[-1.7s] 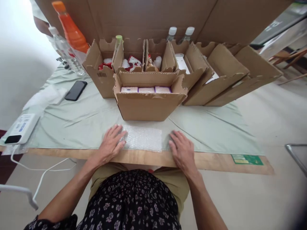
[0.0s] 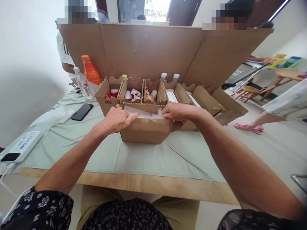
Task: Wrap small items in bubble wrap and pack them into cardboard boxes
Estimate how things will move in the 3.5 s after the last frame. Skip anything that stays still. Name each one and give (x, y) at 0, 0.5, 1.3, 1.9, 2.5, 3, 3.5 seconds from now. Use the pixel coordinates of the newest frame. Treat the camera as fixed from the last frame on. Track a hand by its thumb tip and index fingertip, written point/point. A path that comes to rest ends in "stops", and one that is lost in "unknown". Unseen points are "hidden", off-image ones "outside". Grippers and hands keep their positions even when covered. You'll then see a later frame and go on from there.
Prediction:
open cardboard box of white and purple packs: (145, 127) (145, 127) (145, 122) (155, 133) (93, 127) (69, 122) (85, 105)
bubble wrap sheet: (146, 114) (150, 117) (145, 116) (152, 133) (95, 125) (69, 120) (85, 101)
left hand: (136, 114)/(122, 125) (136, 111)/(128, 118) (131, 128)/(126, 118) (134, 150)/(121, 129) (83, 147)/(70, 135) (90, 151)/(63, 142) (96, 125)/(74, 117)
right hand: (166, 118)/(170, 121) (171, 114)/(167, 118) (162, 130)/(162, 121) (170, 148)/(175, 134) (115, 133)/(124, 113) (92, 118)/(94, 111) (109, 133)/(107, 132)

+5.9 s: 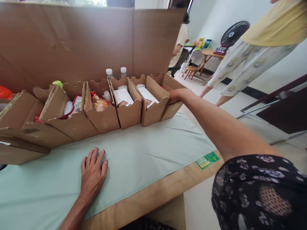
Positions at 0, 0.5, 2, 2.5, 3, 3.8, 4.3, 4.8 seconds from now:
bubble wrap sheet: hidden hidden hidden hidden (160, 81) (123, 167) (111, 161) (111, 186)
left hand: (103, 160)/(103, 151) (103, 160)/(103, 152) (104, 161)/(104, 152) (104, 161)/(104, 152) (104, 161)/(104, 152) (127, 178)/(121, 157) (79, 180)/(80, 161) (91, 185)/(96, 188)
right hand: (161, 96)/(165, 94) (168, 103)/(167, 97) unknown

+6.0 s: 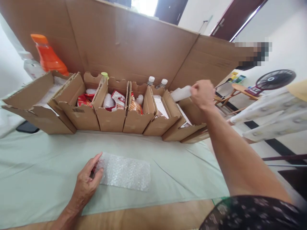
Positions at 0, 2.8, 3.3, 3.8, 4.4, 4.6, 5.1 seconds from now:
bubble wrap sheet: (125, 172) (133, 174) (133, 174) (133, 174) (133, 174) hidden hidden
bubble wrap sheet: hidden (112, 173) (111, 173) (110, 169) (110, 168) (110, 169) (109, 166)
bubble wrap sheet: hidden hidden (174, 103) (158, 134) (136, 178) (131, 172) (133, 169)
left hand: (101, 167)/(100, 155) (105, 169)/(106, 173) (106, 171)/(106, 172) (102, 171)/(105, 168) (100, 170)/(102, 152) (103, 168)/(102, 153) (112, 174)/(104, 152)

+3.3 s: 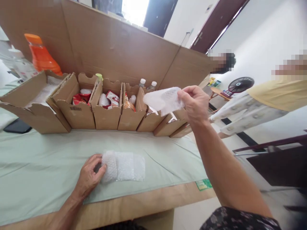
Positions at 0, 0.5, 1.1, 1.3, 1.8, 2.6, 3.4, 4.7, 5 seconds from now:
bubble wrap sheet: (109, 165) (108, 162) (108, 161) (108, 162) (107, 159) (103, 153) (102, 152) (101, 152) hidden
bubble wrap sheet: (163, 100) (152, 126) (136, 162) (131, 159) (131, 158) (124, 160) (137, 173) stops
bubble wrap sheet: (132, 100) (132, 100) (132, 100) (132, 100) (132, 100) (132, 100) (133, 96) (113, 159) (113, 159)
bubble wrap sheet: (103, 100) (103, 100) (103, 100) (103, 100) (103, 100) (103, 100) (103, 100) (103, 93) (114, 119)
left hand: (104, 162)/(105, 164) (101, 163)/(103, 160) (99, 162)/(100, 147) (102, 160)/(100, 147) (110, 165)/(102, 146) (106, 174)/(100, 157) (111, 163)/(111, 161) (113, 168)/(115, 159) (109, 171)/(101, 153)

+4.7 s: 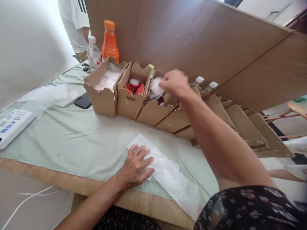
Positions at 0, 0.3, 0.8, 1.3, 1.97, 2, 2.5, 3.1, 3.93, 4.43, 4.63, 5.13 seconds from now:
bubble wrap sheet: (108, 78) (108, 78) (108, 78) (108, 78) (108, 78) (108, 78) (108, 78) (104, 59) (156, 159) (156, 159) (167, 169) (166, 177)
bubble wrap sheet: (177, 184) (177, 184) (177, 184) (177, 184) (177, 184) (177, 184) (177, 184) (177, 184) (181, 192) (179, 191) stops
bubble wrap sheet: (156, 88) (175, 123) (151, 146) (150, 144) hidden hidden hidden hidden hidden hidden hidden hidden
bubble wrap sheet: (135, 82) (135, 82) (135, 82) (139, 103) (149, 143) (148, 142) (147, 135) (147, 135) (147, 135) (152, 134) (160, 137) (156, 143)
left hand: (151, 167)/(154, 159) (151, 171)/(150, 152) (150, 165)/(154, 151) (153, 168)/(155, 149) (154, 174)/(148, 153) (155, 175)/(150, 153) (155, 170)/(154, 149) (155, 169)/(154, 148) (147, 151)/(148, 146) (152, 157)/(142, 145) (162, 158)/(148, 147) (157, 161)/(145, 154)
right hand: (168, 78)/(168, 82) (182, 139)/(179, 137) (165, 101)/(157, 100) (129, 83)/(130, 82) (162, 156)/(157, 158) (159, 158)/(153, 162) unknown

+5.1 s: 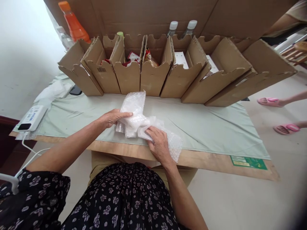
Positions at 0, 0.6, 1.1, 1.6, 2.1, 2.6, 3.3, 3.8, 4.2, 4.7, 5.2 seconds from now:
bubble wrap sheet: (134, 119) (79, 98) outside (28, 76) (52, 90) (45, 90) stops
bubble wrap sheet: (166, 139) (171, 131) (154, 128) (153, 127) (153, 127) (156, 128) (43, 98) outside (39, 93) (44, 97) (44, 97)
bubble wrap sheet: (134, 103) (66, 62) hidden hidden hidden hidden hidden hidden hidden hidden hidden
left hand: (133, 114)/(130, 115) (74, 96)/(79, 91) outside unknown
right hand: (150, 139)/(143, 131) (166, 132)/(167, 131) (149, 133)/(152, 131) (149, 133)/(152, 131) (150, 133)/(153, 131) (149, 126)/(151, 128) (129, 129)/(130, 131) (125, 135)/(125, 135) (125, 136)/(125, 136) (125, 138)/(122, 137) (134, 140)/(130, 139)

